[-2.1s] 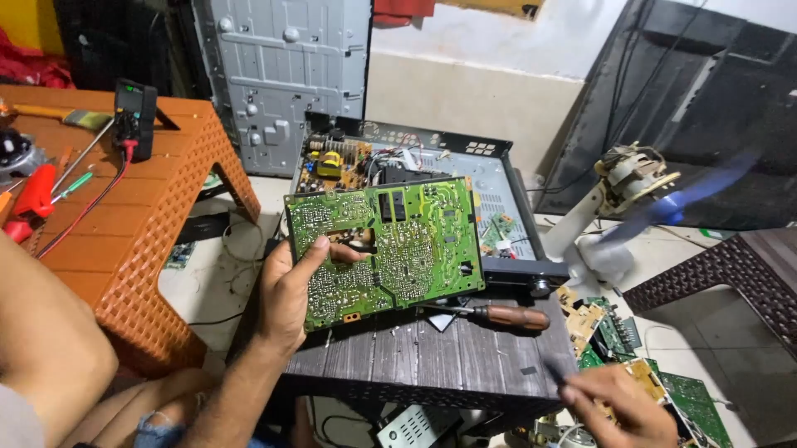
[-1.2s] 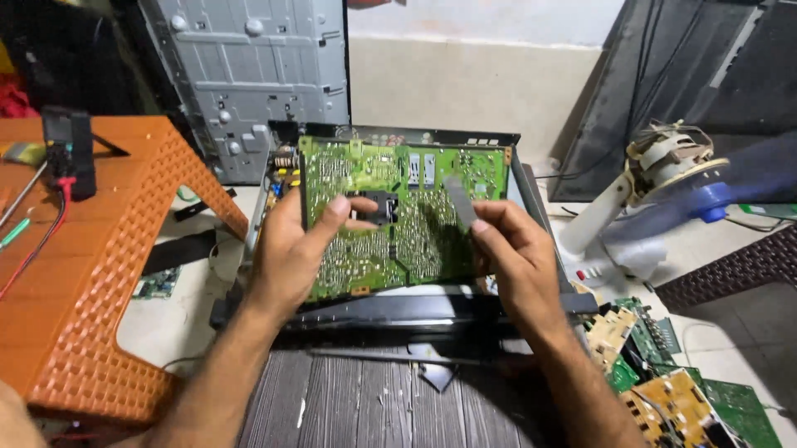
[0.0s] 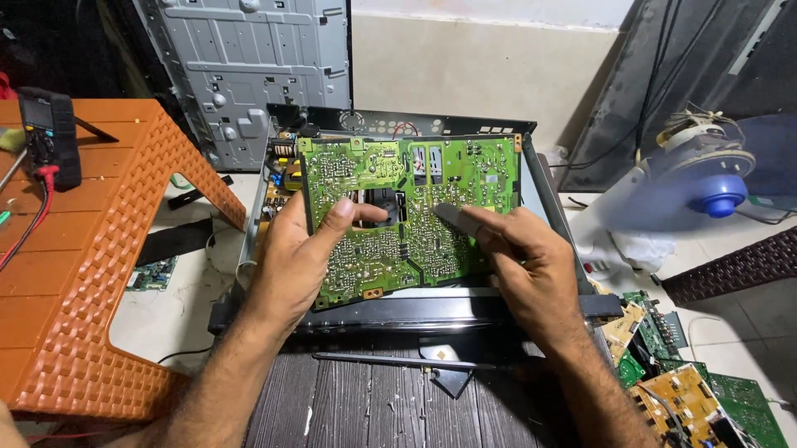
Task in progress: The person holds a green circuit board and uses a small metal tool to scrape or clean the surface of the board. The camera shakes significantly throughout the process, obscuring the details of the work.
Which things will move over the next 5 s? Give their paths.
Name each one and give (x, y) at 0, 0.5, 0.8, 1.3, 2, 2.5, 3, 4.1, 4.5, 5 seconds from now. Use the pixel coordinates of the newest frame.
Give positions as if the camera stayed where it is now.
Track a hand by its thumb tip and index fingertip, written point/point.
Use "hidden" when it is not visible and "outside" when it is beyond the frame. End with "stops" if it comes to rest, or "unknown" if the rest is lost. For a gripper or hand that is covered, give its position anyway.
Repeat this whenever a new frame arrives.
small flat metal blade: (457, 220) (464, 216) (464, 216) (465, 215) (452, 235) (446, 243) (446, 245) (455, 255) (454, 246) (451, 246)
left hand: (338, 205)/(351, 201) (339, 200)/(351, 197) (338, 202)/(350, 198) (336, 203)/(348, 199) (339, 202)/(354, 199) (339, 203)/(351, 198) (349, 203)/(366, 212) stops
right hand: (488, 235)/(473, 208) (497, 231)/(483, 205) (494, 233)/(480, 207) (494, 231)/(478, 204) (478, 240)/(465, 217) (473, 249)/(464, 231) (468, 257)/(455, 231) (480, 260)/(465, 244) (476, 252)/(462, 231) (473, 254)/(459, 233)

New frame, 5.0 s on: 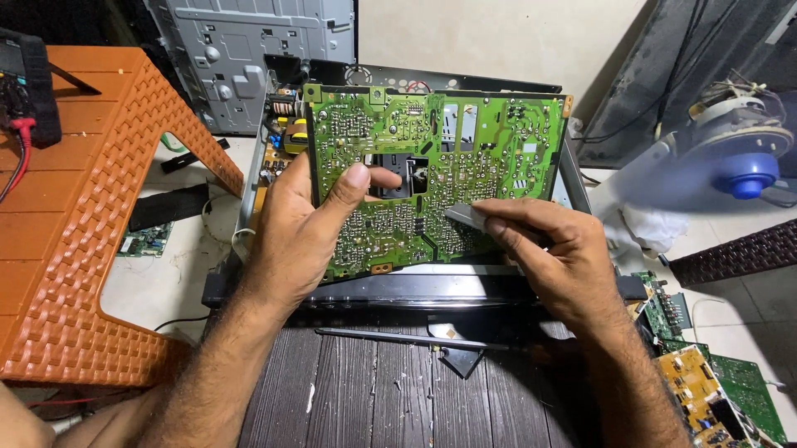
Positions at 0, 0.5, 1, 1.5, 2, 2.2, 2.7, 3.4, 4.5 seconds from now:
small flat metal blade: (467, 218) (466, 223) (472, 210) (469, 210) (491, 198) (486, 192) (488, 191) hidden (463, 208)
left hand: (363, 169)/(382, 180) (363, 168)/(380, 176) (363, 166)/(382, 178) (361, 167)/(378, 178) (357, 162)/(377, 172) (356, 159)/(325, 185) (354, 160)/(352, 151) (361, 164)/(368, 192) (375, 176)/(387, 196)
right hand: (492, 228)/(477, 204) (492, 228)/(474, 208) (492, 219)/(485, 197) (488, 225)/(476, 200) (505, 210)/(497, 189) (505, 212)/(500, 182) (500, 211)/(502, 207) (445, 241)/(446, 238) (478, 227)/(480, 226)

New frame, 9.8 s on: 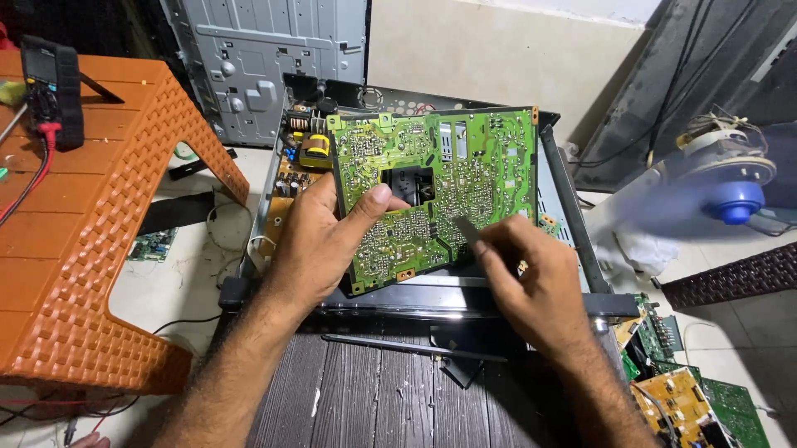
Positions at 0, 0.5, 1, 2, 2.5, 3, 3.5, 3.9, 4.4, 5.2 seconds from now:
small flat metal blade: (467, 230) (472, 223) (484, 216) (498, 226) (508, 196) (514, 187) (474, 197) (490, 210) (479, 230) (490, 216)
left hand: (386, 190)/(398, 205) (371, 189)/(368, 208) (393, 184)/(385, 166) (399, 188)/(395, 183) unknown
right hand: (484, 247)/(482, 250) (482, 238)/(482, 237) (492, 228)/(496, 238) (507, 235)/(514, 247) (514, 209)/(501, 199) (514, 205)/(506, 203) (481, 206)/(483, 207) (502, 218)/(499, 222) (493, 236)/(485, 231) (510, 222)/(501, 218)

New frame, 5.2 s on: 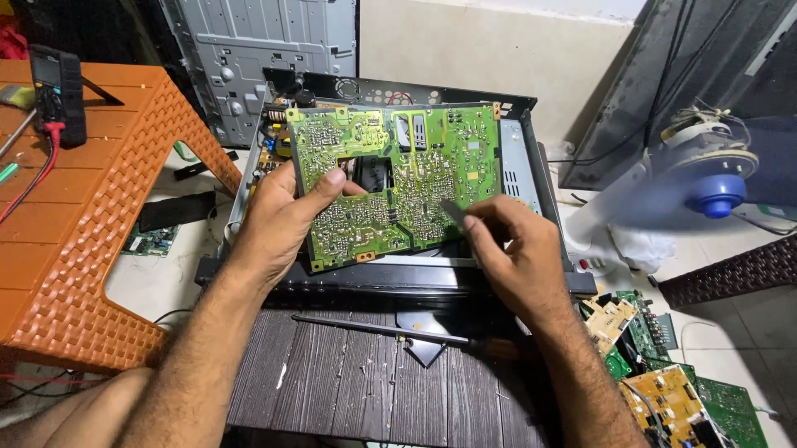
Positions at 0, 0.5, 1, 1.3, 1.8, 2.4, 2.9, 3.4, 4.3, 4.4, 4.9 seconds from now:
green circuit board: (397, 184) (398, 184) (398, 183) (397, 182) (395, 184) (402, 184) (404, 194) (404, 195) (400, 195) (402, 197) (400, 202)
small flat metal blade: (455, 213) (446, 221) (444, 222) (449, 218) (463, 211) (472, 204) (471, 217) (469, 216) (460, 175) (478, 165) (478, 176)
left hand: (340, 174)/(346, 182) (337, 174)/(345, 182) (336, 174)/(343, 180) (337, 174)/(341, 179) (346, 170)/(353, 185) (346, 176)/(353, 177) (342, 191)/(347, 179) (340, 187)/(315, 162) (332, 188)/(303, 161) (338, 187)/(314, 155) (339, 191)/(342, 181)
right hand: (473, 219)/(465, 215) (462, 226)/(454, 221) (460, 228)/(452, 224) (466, 225)/(460, 219) (477, 221)/(475, 213) (482, 210)/(482, 214) (482, 222)/(481, 227) (479, 222)/(480, 225) (466, 186)/(467, 189) (484, 178)/(489, 178) (486, 180)/(486, 167)

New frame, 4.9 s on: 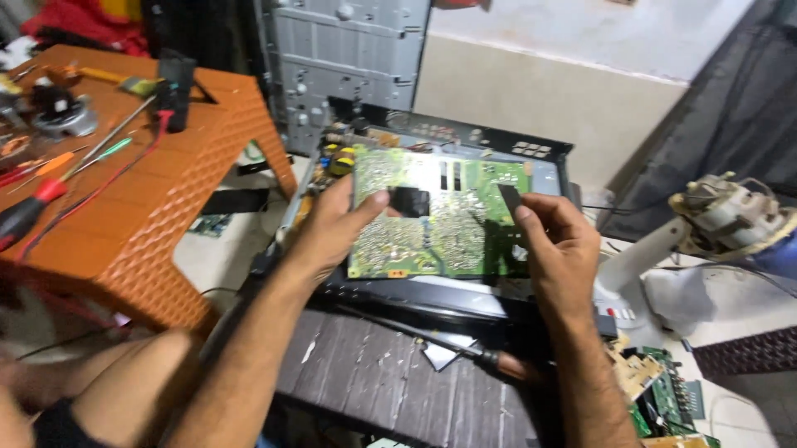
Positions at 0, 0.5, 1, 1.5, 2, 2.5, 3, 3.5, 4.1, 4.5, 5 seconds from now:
small flat metal blade: (512, 200) (509, 224) (501, 230) (496, 245) (492, 248) stops
right hand: (519, 205)/(521, 193) (523, 228)/(518, 217) (518, 232)/(509, 223) (512, 245)/(504, 244) (507, 247)/(499, 246) (507, 246)/(497, 246) (503, 248)/(495, 247) (504, 249)/(495, 249) (505, 247)/(499, 244) (501, 250)/(497, 250) (504, 251)/(498, 251)

